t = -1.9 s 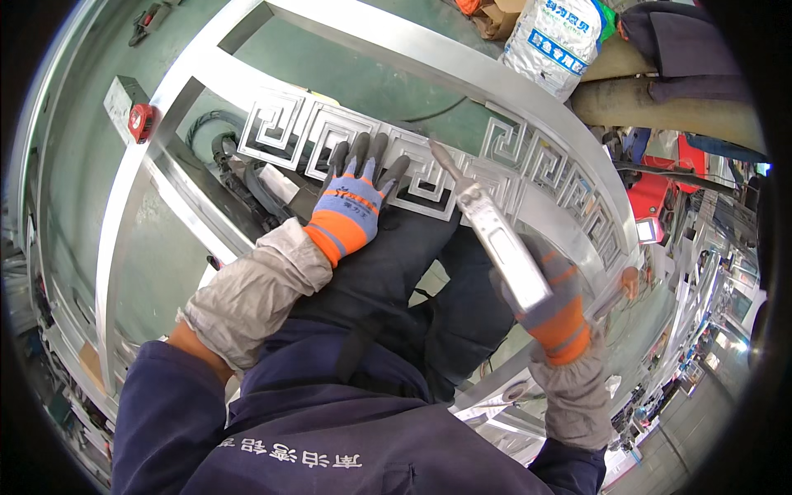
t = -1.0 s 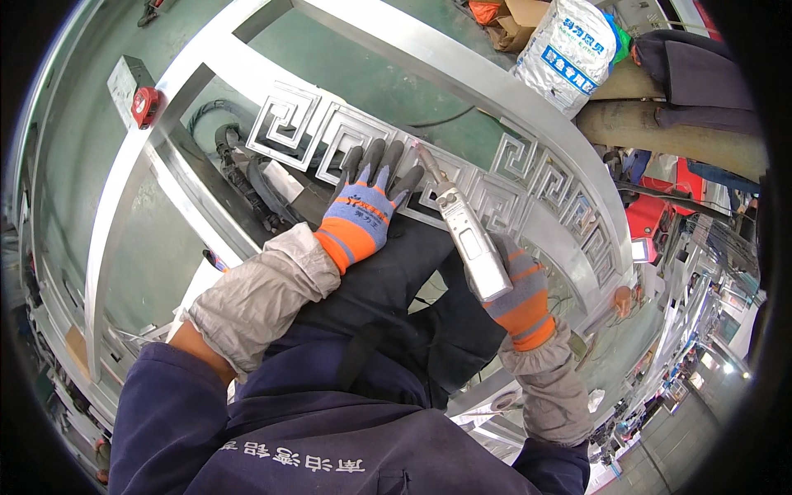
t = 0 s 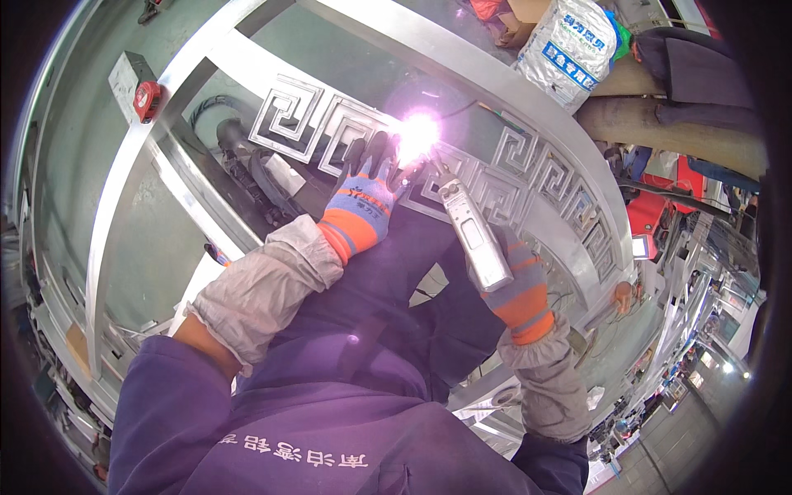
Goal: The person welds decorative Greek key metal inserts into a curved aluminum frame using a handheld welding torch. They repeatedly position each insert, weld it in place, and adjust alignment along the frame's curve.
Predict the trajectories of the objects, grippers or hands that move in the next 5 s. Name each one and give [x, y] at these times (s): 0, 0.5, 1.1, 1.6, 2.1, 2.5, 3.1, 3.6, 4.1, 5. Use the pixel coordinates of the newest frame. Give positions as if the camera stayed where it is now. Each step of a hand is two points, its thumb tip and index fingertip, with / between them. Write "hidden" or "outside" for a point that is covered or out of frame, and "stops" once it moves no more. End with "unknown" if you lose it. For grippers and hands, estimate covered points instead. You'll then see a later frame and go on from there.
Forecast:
silver handheld welding torch: [474, 234] [515, 256] [537, 263] [574, 300] [573, 256] [530, 182] [524, 177] [528, 178] [527, 180] [616, 186]
long Greek key metal strip: [439, 179] [436, 177] [435, 177] [469, 160] [449, 137] [456, 134] [457, 134] [457, 133] [457, 135] [454, 144]
single Greek key metal square: [290, 115] [290, 114] [286, 110] [254, 106] [289, 73] [308, 83] stops
left hand: [380, 210]/[394, 189] [389, 207]/[411, 170] [335, 197]/[363, 147] [368, 111]/[383, 94] [363, 85]/[391, 64] [319, 129]/[322, 93] [322, 126]/[320, 84] [320, 125]/[318, 82] stops
right hand: [477, 259]/[489, 233] [511, 284]/[529, 247] [524, 288]/[550, 259] [557, 319]/[586, 289] [562, 293]/[561, 260] [540, 208]/[529, 207] [537, 204]/[525, 204] [535, 204]/[525, 193] [536, 208]/[523, 190] [609, 216]/[624, 190]

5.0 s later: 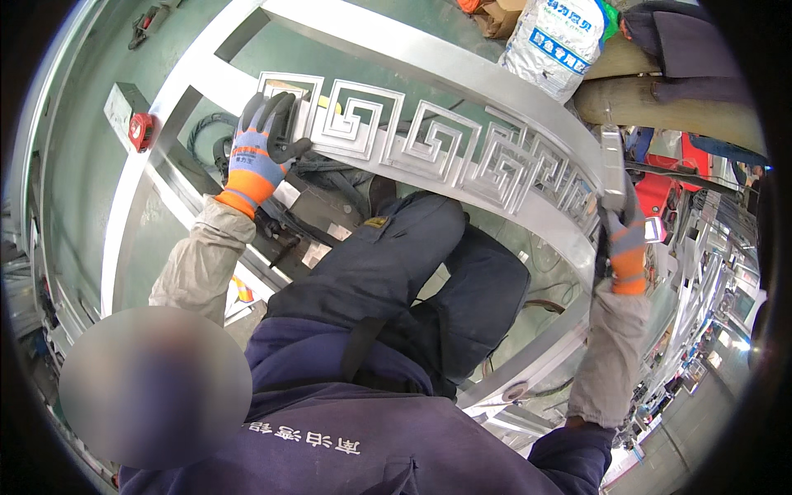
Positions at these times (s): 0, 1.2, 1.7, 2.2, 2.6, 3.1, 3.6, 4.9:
silver handheld welding torch: [613, 173] [568, 154] stops
long Greek key metal strip: [438, 145] [437, 150] [393, 151] [366, 97] [371, 91] [372, 87] [370, 87] [359, 82]
single Greek key metal square: [290, 99] [281, 107] [210, 114] [224, 75] [231, 59] [244, 44] [240, 46] [238, 35]
left hand: [302, 139]/[291, 96] [359, 162]/[361, 165] [317, 154]/[334, 138] [305, 106]/[312, 97] [315, 98]/[323, 97] [274, 87]/[273, 97] [279, 85]/[260, 62] [275, 67]/[249, 57]
right hand: [607, 205]/[621, 176] [467, 138]/[476, 118] [405, 238]/[422, 213] [406, 149]/[417, 141] [398, 121]/[413, 126] [404, 134]/[406, 131] [404, 127]/[406, 130] [384, 119]/[395, 125]

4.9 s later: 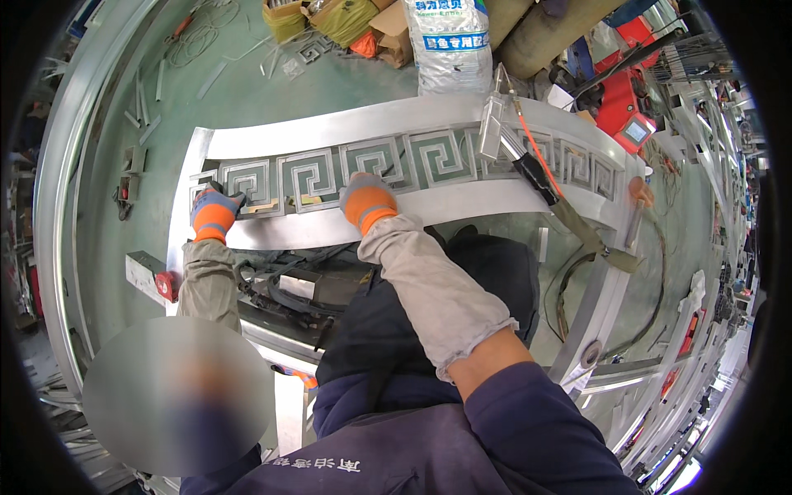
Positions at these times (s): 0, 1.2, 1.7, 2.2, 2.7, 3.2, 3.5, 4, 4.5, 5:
long Greek key metal strip: [309, 177] [310, 177] [311, 180] [315, 180] [318, 179] [323, 179] [326, 178] [328, 190] [410, 219] [416, 218]
single Greek key metal square: [203, 188] [207, 181] [207, 180] [205, 187] [207, 180] [209, 190] [212, 186] [214, 213] [290, 242] [291, 251]
left hand: [243, 198]/[221, 199] [241, 192]/[221, 192] [242, 193]/[222, 192] [242, 191]/[229, 191] [241, 186]/[230, 185] [248, 192]/[230, 184] [247, 199]/[231, 186] [246, 224]/[229, 208] [274, 256]/[250, 256] [274, 256]/[282, 266]
right hand: [343, 195]/[356, 194] [347, 194]/[354, 196] [346, 193]/[355, 192] [349, 194]/[361, 191] [358, 193]/[366, 194] [360, 184]/[374, 185] [363, 184]/[376, 183] [373, 199]/[391, 194] [451, 221]/[464, 216] [359, 276]/[363, 282]

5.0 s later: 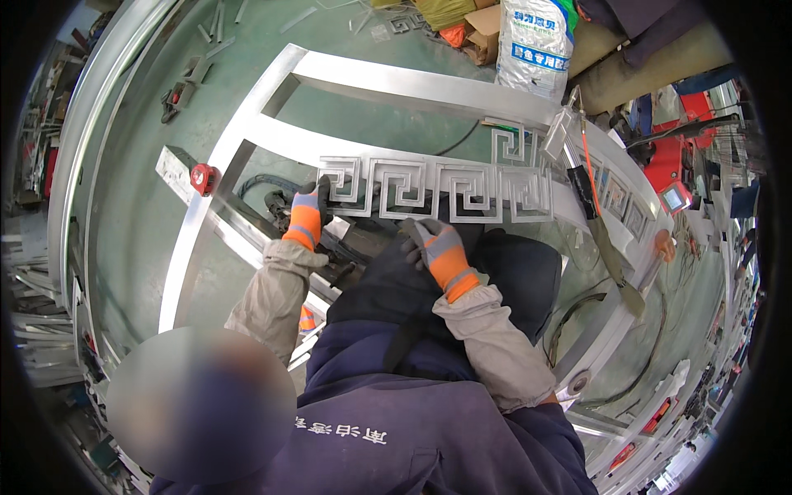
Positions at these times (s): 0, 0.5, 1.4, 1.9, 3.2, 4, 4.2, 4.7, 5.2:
long Greek key metal strip: [469, 194] [494, 204] [492, 197] [488, 195] [479, 185] [480, 186] [477, 186] [474, 186] [459, 181]
single Greek key metal square: [343, 184] [364, 213] [348, 206] [336, 198] [352, 174] [353, 172] [348, 173] [351, 174] [338, 165]
left hand: [326, 182]/[328, 197] [350, 204]/[362, 206] [330, 195]/[329, 191] [313, 188]/[318, 187] [331, 177]/[323, 167] [329, 185]/[305, 170] [340, 210]/[348, 207] [367, 199]/[373, 197] [353, 192]/[359, 191]
right hand: [408, 222]/[407, 231] [419, 218]/[410, 225] [409, 226]/[402, 230] [405, 219]/[395, 223] [423, 204]/[416, 211] [479, 224]/[478, 218] [507, 205]/[513, 197] [489, 187]/[503, 180] [478, 186]/[494, 177]

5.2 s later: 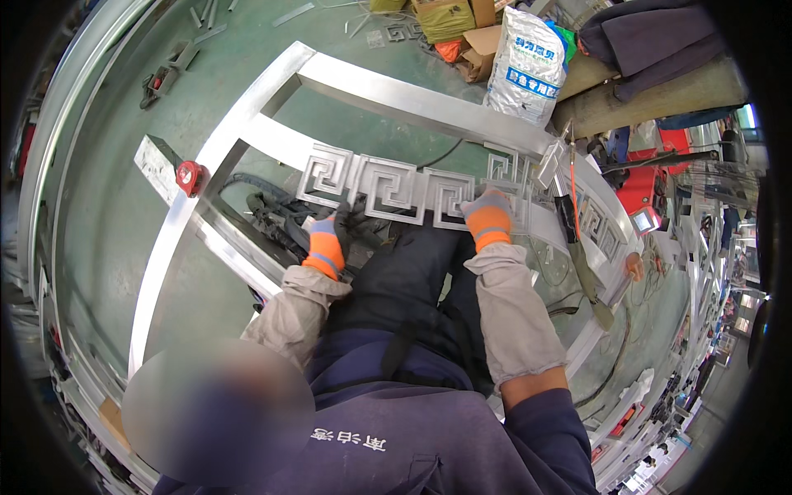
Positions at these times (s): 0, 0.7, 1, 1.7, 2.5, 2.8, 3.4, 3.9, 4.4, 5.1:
long Greek key metal strip: [449, 199] [403, 186] [390, 168] [388, 137] [390, 137] [387, 140] [381, 139] [386, 137] [386, 136] [392, 141]
single Greek key metal square: [327, 174] [280, 149] [237, 125] [235, 111] [325, 86] [326, 86] [326, 88] [331, 90] [340, 96] [344, 95]
left hand: [343, 204]/[349, 203] [284, 175]/[293, 179] [241, 155]/[248, 153] [239, 133]/[251, 136] [311, 110]/[315, 115] [309, 107]/[312, 114] [308, 110]/[309, 113] [315, 106]/[316, 106] [315, 113]/[322, 113] [314, 111]/[322, 112]
right hand: [467, 205]/[482, 197] [393, 219]/[393, 156] [386, 202]/[373, 131] [381, 171]/[373, 111] [376, 173]/[379, 111] [426, 173]/[444, 155] [417, 160]/[432, 162] [415, 160]/[434, 162] [414, 156]/[431, 157] [414, 156]/[437, 159]

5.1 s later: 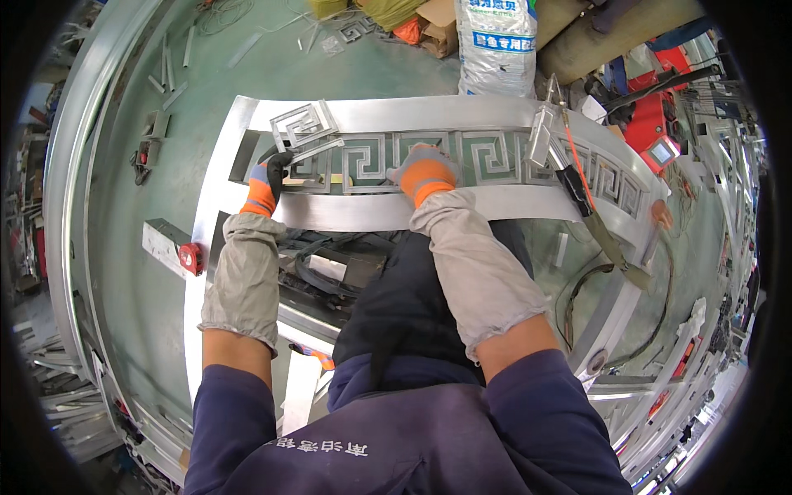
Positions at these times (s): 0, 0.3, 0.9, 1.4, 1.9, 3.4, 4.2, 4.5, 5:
single Greek key metal square: [304, 130] [272, 131] [217, 191] stops
left hand: [281, 156]/[290, 153] [250, 158]/[256, 152] [227, 217]/[228, 230] [274, 180]/[256, 165] [286, 178]/[278, 162] [287, 186]/[277, 174] [280, 185]/[276, 171] [282, 183]/[277, 170] [290, 181]/[283, 166]
right hand: [392, 172]/[419, 164] [395, 171]/[417, 164] [396, 173]/[418, 163] [397, 173]/[421, 164] [399, 174]/[426, 160] [394, 176]/[420, 161] [397, 180]/[417, 163] [397, 176]/[415, 165] [415, 170]/[429, 162]

